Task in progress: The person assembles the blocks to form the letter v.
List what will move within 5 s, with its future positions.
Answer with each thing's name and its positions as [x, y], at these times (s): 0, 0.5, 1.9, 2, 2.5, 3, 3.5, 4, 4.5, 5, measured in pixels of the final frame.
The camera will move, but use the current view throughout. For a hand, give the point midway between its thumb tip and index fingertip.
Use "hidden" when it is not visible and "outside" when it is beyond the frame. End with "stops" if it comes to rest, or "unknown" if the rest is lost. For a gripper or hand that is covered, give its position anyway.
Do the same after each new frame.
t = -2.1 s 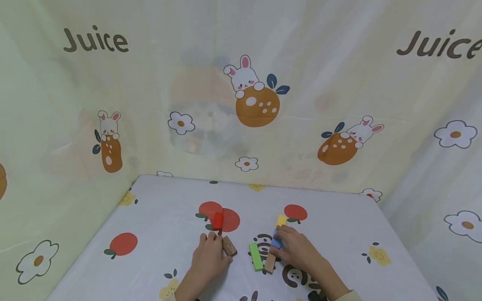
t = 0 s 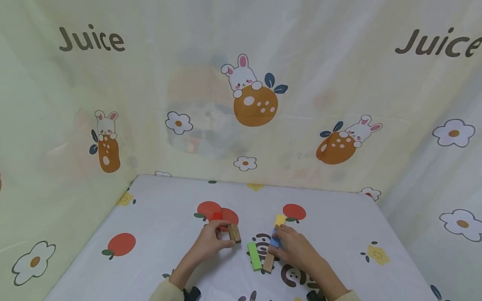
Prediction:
dark brown wooden block: [234, 233] [241, 232] [249, 233] stops
left hand: [241, 230] [248, 228] [256, 229] stops

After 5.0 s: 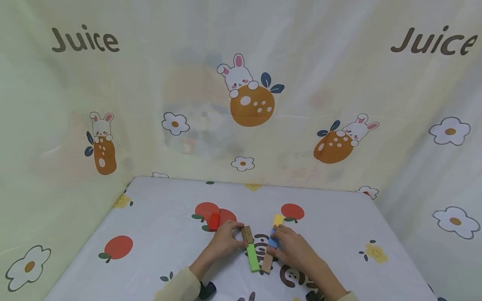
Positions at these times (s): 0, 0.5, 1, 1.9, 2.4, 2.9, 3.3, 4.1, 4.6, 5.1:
left hand: [255, 232] [255, 230] [242, 221] [218, 219] [220, 220] [222, 220] [222, 220] [222, 220] [224, 216] [228, 216]

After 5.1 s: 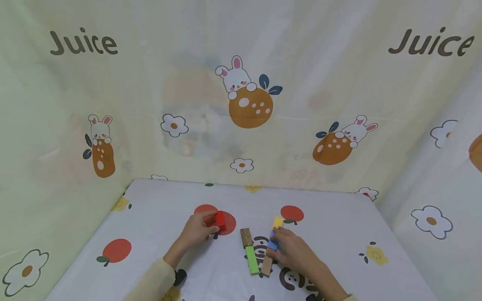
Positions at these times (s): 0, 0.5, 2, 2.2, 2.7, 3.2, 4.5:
red block: [220, 220] [228, 221] [242, 220] stops
left hand: [227, 218] [236, 219] [248, 218] stops

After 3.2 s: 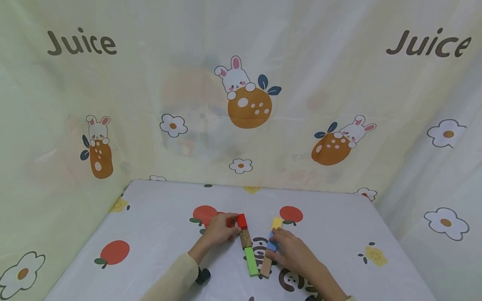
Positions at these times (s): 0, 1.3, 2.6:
left hand: [249, 219] [249, 220] [241, 211]

